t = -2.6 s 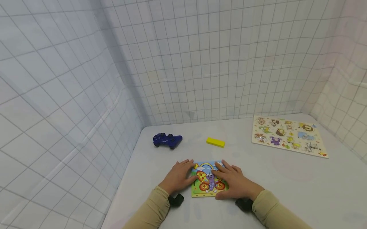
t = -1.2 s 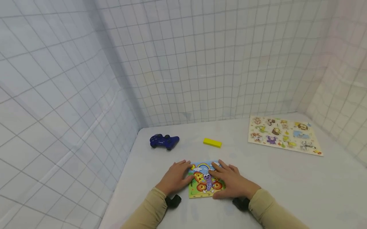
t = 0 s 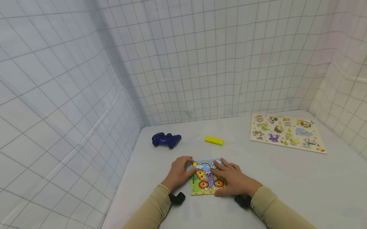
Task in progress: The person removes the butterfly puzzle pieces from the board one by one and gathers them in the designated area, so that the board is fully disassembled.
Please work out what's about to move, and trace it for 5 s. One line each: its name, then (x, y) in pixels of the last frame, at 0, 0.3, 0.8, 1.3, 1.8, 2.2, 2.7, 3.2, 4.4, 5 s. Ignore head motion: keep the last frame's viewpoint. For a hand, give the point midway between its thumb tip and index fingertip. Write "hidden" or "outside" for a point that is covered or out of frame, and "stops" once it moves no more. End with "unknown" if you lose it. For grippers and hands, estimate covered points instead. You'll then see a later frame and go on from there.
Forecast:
jigsaw piece with a yellow sun: (197, 166) (197, 166) (197, 166) (198, 165) (198, 165) (199, 166) (198, 165) (197, 164) (160, 167) (160, 168)
left hand: (190, 166) (190, 166) (190, 166) (190, 165) (191, 165) (191, 165) (191, 165) (190, 163) (153, 166) (152, 166)

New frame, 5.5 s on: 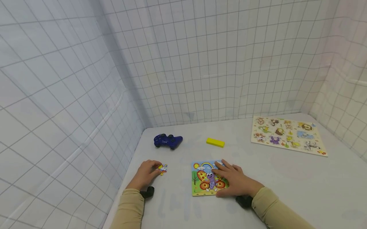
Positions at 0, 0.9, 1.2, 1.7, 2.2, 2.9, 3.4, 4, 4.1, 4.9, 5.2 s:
jigsaw piece with a rainbow: (208, 165) (208, 165) (208, 165) (208, 165) (208, 165) (209, 166) (208, 166) (207, 166) (206, 165) (177, 167) (176, 167)
left hand: (155, 168) (185, 164) (197, 169) (194, 169) (196, 168) (197, 165) (196, 164) (194, 164) (193, 164) (164, 165) (164, 166)

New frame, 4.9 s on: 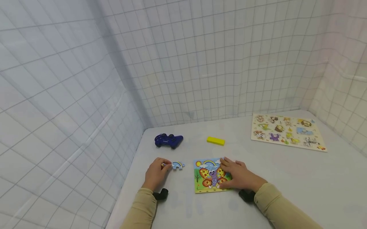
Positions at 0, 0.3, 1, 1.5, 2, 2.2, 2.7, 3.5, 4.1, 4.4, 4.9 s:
left hand: (165, 164) (165, 165) (164, 166) (165, 166) (165, 166) (164, 164) (203, 161) (212, 165) (210, 162) (211, 163) (213, 165)

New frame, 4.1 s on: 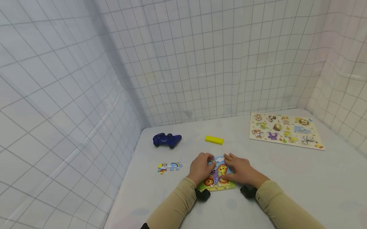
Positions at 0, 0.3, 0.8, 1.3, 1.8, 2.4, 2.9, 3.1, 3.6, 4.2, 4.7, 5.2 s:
jigsaw piece with a white cloud: (221, 161) (221, 161) (221, 161) (221, 161) (221, 161) (221, 161) (222, 161) (221, 160) (222, 160) (199, 158) (188, 162) (190, 164)
left hand: (208, 161) (210, 162) (211, 165) (211, 165) (212, 165) (212, 164) (212, 164) (212, 164) (212, 163) (189, 160) (179, 164) (181, 166)

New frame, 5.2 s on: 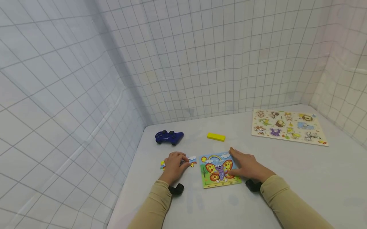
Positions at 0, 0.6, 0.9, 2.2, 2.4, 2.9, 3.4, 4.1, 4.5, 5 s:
jigsaw piece with a yellow butterfly wing: (209, 169) (209, 169) (209, 169) (210, 169) (210, 169) (209, 168) (210, 168) (191, 169) (165, 175) (165, 175)
left hand: (183, 163) (196, 165) (200, 169) (200, 168) (200, 169) (200, 168) (201, 165) (180, 165) (156, 171) (155, 173)
right hand: (223, 160) (218, 163) (213, 175) unknown

